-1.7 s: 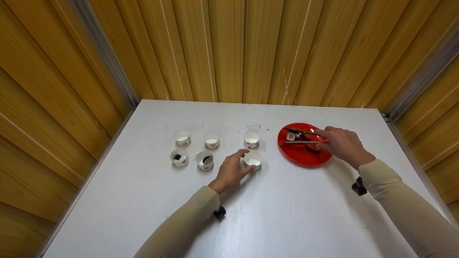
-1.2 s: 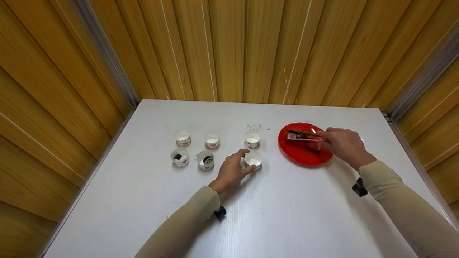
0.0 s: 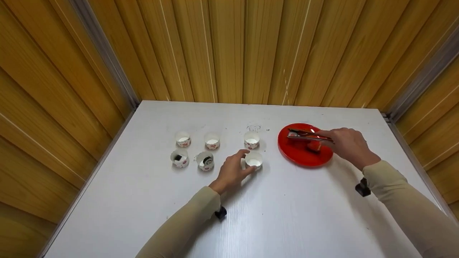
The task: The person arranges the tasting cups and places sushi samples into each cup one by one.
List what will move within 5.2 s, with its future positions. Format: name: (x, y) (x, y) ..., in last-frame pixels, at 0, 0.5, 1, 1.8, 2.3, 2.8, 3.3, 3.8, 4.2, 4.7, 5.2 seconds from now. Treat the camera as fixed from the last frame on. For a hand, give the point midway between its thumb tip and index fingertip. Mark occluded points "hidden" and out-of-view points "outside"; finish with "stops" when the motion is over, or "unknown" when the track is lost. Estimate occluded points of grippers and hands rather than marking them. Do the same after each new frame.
metal serving tongs: (311, 135) (309, 134) (304, 136) (281, 148) (274, 152) (274, 152) (274, 151) (275, 150) (278, 149) (287, 143) (296, 139)
sushi roll with orange centre: (292, 135) (290, 133) (284, 135) (260, 150) (254, 155) (253, 155) (255, 164) stops
left hand: (257, 162) (257, 162) (257, 162) (257, 162) (257, 162) (257, 162) (257, 162) (257, 162) (258, 162) (256, 158) (242, 147)
right hand: (323, 142) (323, 141) (319, 143) (296, 155) (288, 158) (289, 158) (288, 157) (289, 155) (291, 155) (301, 149) (309, 145)

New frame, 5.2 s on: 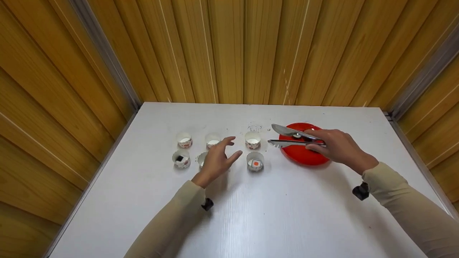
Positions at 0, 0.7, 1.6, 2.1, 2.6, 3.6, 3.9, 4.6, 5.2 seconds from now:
metal serving tongs: (297, 138) (312, 135) (328, 140) (332, 143) (335, 146) stops
left hand: (243, 147) (203, 132) (184, 133) (187, 137) stops
right hand: (310, 144) (324, 142) (340, 148) (346, 152) (348, 153) (350, 155) (351, 156) (351, 155) (353, 152)

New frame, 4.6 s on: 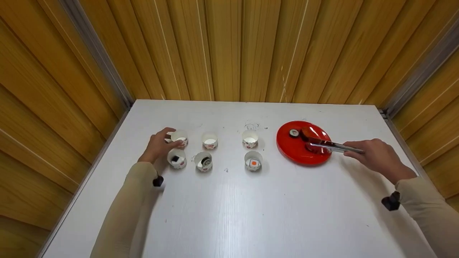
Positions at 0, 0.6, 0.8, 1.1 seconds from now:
metal serving tongs: (334, 146) (336, 144) (336, 140) (328, 133)
red-topped nigiri sushi: (313, 147) (315, 146) (314, 142) (307, 136)
right hand: (349, 154) (351, 150) (349, 147) (343, 140)

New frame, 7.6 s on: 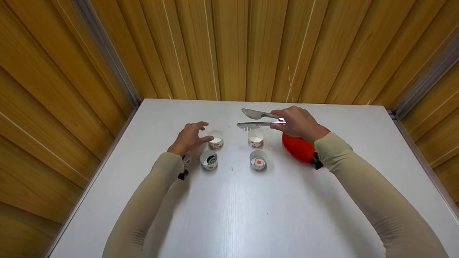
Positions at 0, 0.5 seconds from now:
metal serving tongs: (265, 120) (281, 122)
right hand: (275, 126) (291, 129)

